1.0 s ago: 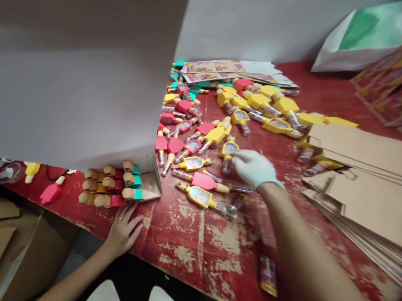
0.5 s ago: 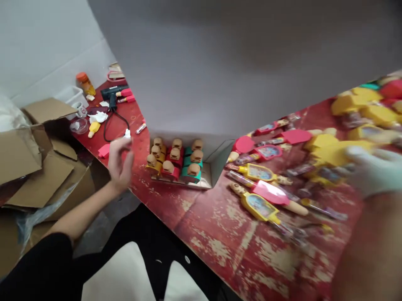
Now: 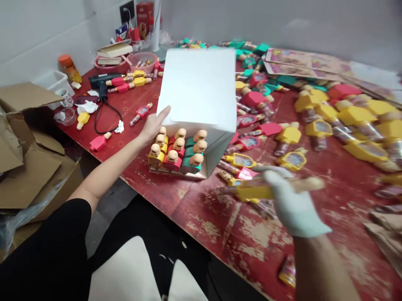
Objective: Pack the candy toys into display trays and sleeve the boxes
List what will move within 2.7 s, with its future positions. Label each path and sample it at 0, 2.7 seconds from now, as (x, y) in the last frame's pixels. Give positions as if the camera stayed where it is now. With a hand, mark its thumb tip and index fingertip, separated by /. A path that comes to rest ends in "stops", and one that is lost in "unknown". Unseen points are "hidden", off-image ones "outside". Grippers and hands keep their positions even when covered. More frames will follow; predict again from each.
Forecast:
left hand: (169, 107)/(173, 115) (174, 99)/(176, 108)

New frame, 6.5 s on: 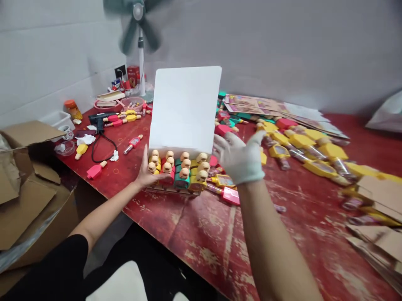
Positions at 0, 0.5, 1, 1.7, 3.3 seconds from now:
printed display box filled with candy toys: (179, 155) (183, 193) (186, 176) (188, 169) (177, 163)
left hand: (168, 176)/(146, 144) (160, 175)/(148, 155) (154, 196)/(149, 185) (171, 202)/(175, 189) (165, 202)/(177, 205)

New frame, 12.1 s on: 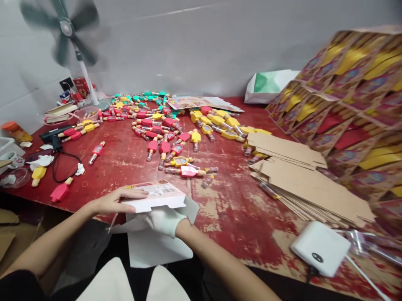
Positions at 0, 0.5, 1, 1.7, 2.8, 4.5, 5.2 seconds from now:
empty printed display box with white lid: (157, 213) (161, 204) (164, 196) (165, 196) (163, 196) (147, 163) (145, 164)

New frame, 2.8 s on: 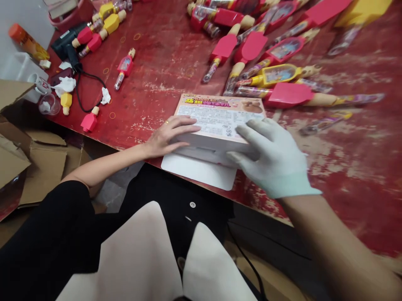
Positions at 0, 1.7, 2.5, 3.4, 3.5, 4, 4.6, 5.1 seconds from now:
empty printed display box with white lid: (214, 134) (197, 76) (187, 70) stops
perforated cardboard insert: hidden hidden (367, 134) (298, 197) (284, 193) (361, 197) (259, 188) outside
brown cardboard sheet with tabs: hidden hidden (342, 141) hidden hidden hidden hidden (340, 149)
left hand: (190, 149)/(201, 131) (168, 137)/(194, 133) (299, 129)/(267, 115) (242, 192)/(224, 173) (238, 195)/(224, 173) (347, 174)/(351, 167) (234, 197)/(229, 194) (321, 185)/(289, 159)

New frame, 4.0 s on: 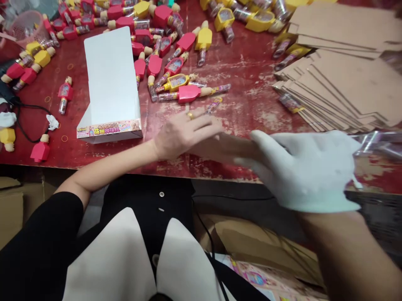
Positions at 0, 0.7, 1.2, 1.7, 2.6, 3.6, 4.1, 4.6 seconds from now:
perforated cardboard insert: (229, 150) (195, 165) (238, 136) (198, 142) (241, 117) (223, 142) (219, 148) (202, 142)
brown cardboard sheet with tabs: hidden hidden (207, 127) (179, 133) (215, 100) (186, 125) (187, 126) (178, 127)
left hand: (214, 140)/(219, 135) (183, 178)/(180, 177) (205, 151)/(193, 139) (188, 145)/(177, 136) (212, 134)/(209, 107) (198, 152)/(204, 141) (195, 157)/(201, 145) (185, 152)/(184, 136)
right hand: (248, 154)/(240, 142) (204, 188)/(202, 185) unknown

